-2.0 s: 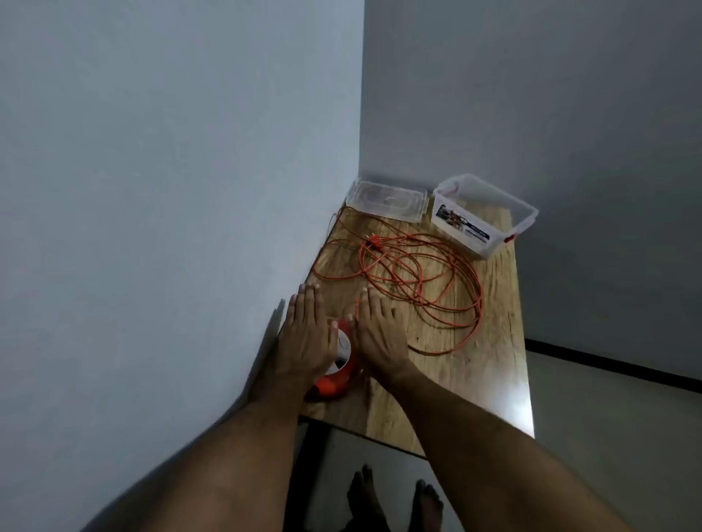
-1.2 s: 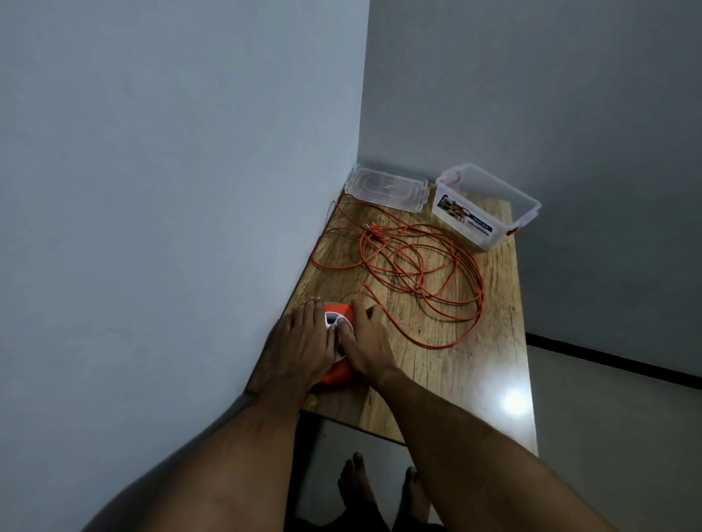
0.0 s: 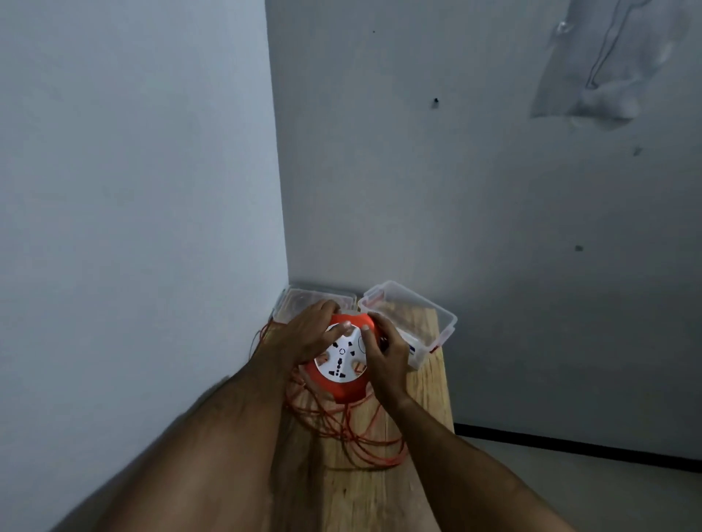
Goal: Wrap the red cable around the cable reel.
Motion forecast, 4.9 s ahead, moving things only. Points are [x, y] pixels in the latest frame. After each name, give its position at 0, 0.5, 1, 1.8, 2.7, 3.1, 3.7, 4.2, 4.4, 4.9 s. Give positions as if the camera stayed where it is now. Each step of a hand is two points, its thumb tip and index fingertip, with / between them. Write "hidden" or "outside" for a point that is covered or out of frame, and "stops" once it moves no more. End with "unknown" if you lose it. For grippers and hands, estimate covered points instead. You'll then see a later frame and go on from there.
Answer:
red and white cable reel: [341, 355] [365, 344] [353, 336] [337, 313] [339, 316] [332, 319] [333, 336] [315, 355] stops
red cable with plug: [346, 422] [376, 412] [356, 405] [325, 394] [329, 396] [327, 398] [321, 401] [316, 413] stops
left hand: [349, 325]/[339, 319] [384, 296]/[367, 317] [375, 299]/[354, 311] [365, 281]/[338, 290] [363, 281]/[341, 292] [359, 285]/[331, 294] [354, 302]/[331, 312] [337, 313]/[320, 328] stops
right hand: [366, 327]/[368, 314] [383, 311]/[386, 295] [380, 310]/[390, 295] [323, 313]/[342, 298] [342, 348]/[328, 317] [329, 347]/[323, 313] [324, 319]/[353, 329] [318, 374]/[312, 354] [321, 395]/[303, 364] [310, 377]/[316, 336]

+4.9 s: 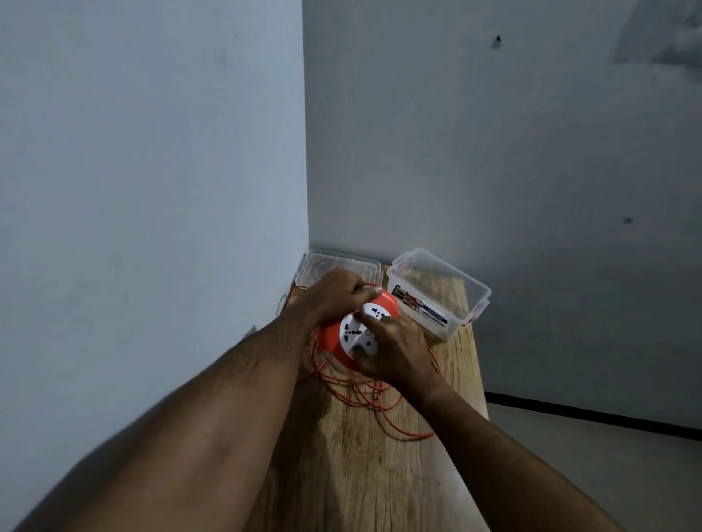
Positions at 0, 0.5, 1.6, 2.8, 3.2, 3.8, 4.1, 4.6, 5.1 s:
right hand: [351, 351]/[357, 309] [369, 310]/[380, 324] [354, 366]/[345, 322] [367, 365]/[347, 331] [359, 353]/[355, 314] [367, 309]/[387, 329] [360, 340]/[358, 325] [360, 368]/[346, 325] [353, 316]/[380, 315]

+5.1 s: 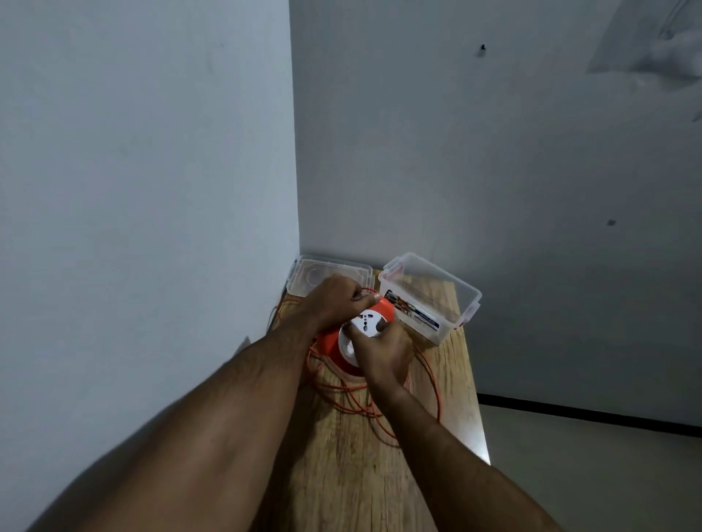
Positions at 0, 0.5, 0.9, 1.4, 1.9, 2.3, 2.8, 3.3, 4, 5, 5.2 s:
right hand: [346, 323]/[372, 321] [359, 331]/[364, 323] [360, 376]/[339, 343] [342, 341]/[360, 311] [360, 317]/[375, 337] [356, 373]/[340, 348] [349, 360]/[351, 318] [358, 316]/[375, 337] [359, 376]/[338, 341] [356, 319]/[380, 342] [356, 327]/[372, 335]

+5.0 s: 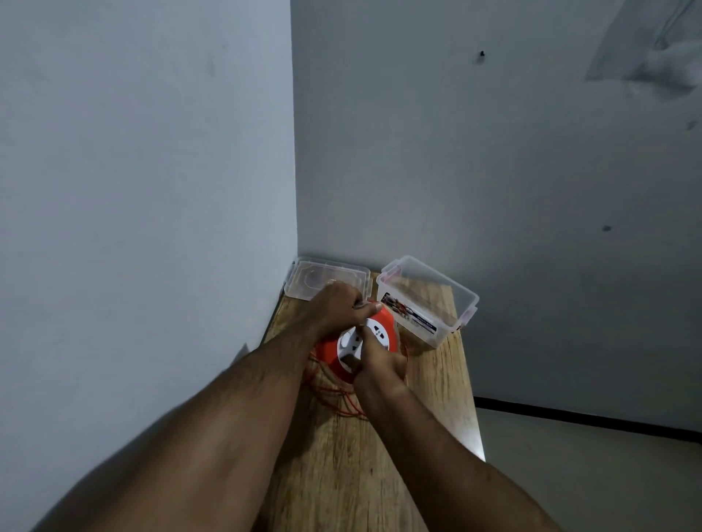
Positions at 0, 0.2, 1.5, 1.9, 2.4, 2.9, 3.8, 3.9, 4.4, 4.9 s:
red and white cable reel: [359, 341] [356, 342] [361, 333] [360, 341] [350, 343] [347, 360] [346, 380] [344, 375] [338, 360] [348, 343]
red cable with plug: [343, 398] [344, 399] [346, 392] [343, 397] [347, 398] [345, 410] [358, 333] [357, 330] [338, 408] [340, 400]
left hand: [379, 304]/[353, 318] [371, 302]/[348, 316] [378, 292]/[351, 309] [377, 302]/[350, 317] [369, 300]/[349, 317] [370, 318]/[348, 334] [360, 339]/[331, 355] [358, 334]/[331, 350] [361, 320]/[333, 330] [371, 308]/[341, 313]
right hand: [354, 321]/[378, 345] [354, 330]/[370, 337] [348, 328]/[374, 317] [362, 321]/[384, 341] [354, 383]/[337, 351] [344, 389]/[336, 349] [352, 355]/[363, 385] [352, 360]/[364, 373] [338, 387]/[326, 357] [331, 350]/[349, 326]

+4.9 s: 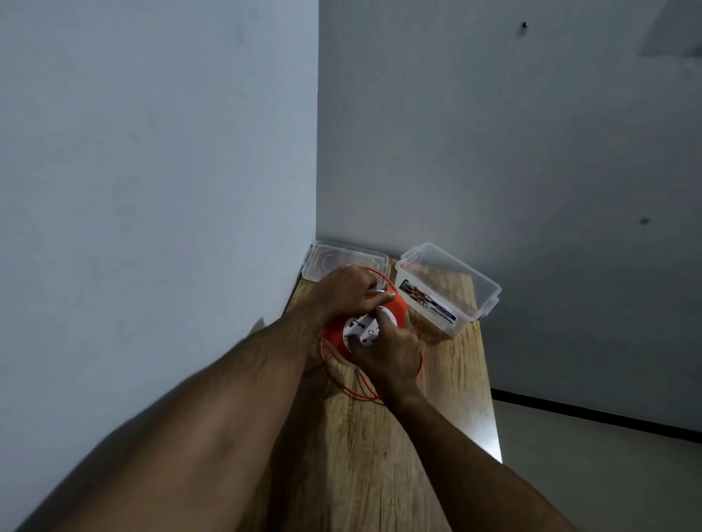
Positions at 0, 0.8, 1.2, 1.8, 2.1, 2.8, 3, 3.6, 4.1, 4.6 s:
right hand: [349, 334]/[369, 310] [364, 339]/[365, 328] [367, 359]/[356, 330] [358, 336]/[373, 310] [356, 324]/[378, 308] [385, 303]/[381, 329] [376, 317]/[384, 312] [365, 351]/[360, 322] [360, 319]/[384, 299] [376, 306]/[374, 336]

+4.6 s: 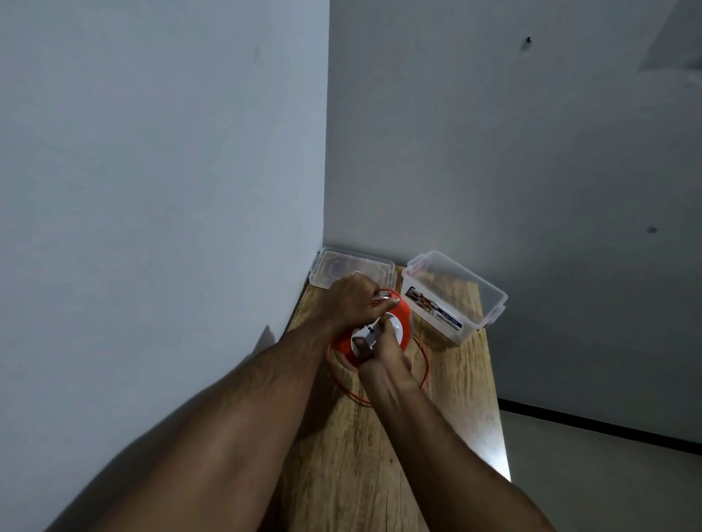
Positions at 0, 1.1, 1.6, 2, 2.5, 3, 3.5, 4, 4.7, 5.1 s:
red and white cable reel: [372, 332] [340, 343] [339, 342] [342, 340] [337, 339] [337, 342] [339, 338] stops
red cable with plug: [353, 393] [418, 351] [423, 361] [425, 360] [424, 359] [425, 362] [425, 360] [417, 347] stops
left hand: [396, 297]/[371, 299] [365, 303]/[341, 313] [358, 300]/[334, 307] [360, 300]/[337, 305] [353, 296]/[328, 313] [356, 299]/[332, 312] [358, 297]/[332, 311] [364, 299]/[340, 310] [353, 294]/[334, 308] [365, 297]/[338, 311]
right hand: [383, 313]/[381, 342] [342, 379]/[331, 336] [320, 339]/[348, 324] [346, 323]/[336, 333] [347, 369]/[326, 342] [340, 373]/[326, 336] [322, 345]/[342, 318] [345, 315]/[341, 331] [342, 370]/[325, 341] [341, 364]/[332, 334]

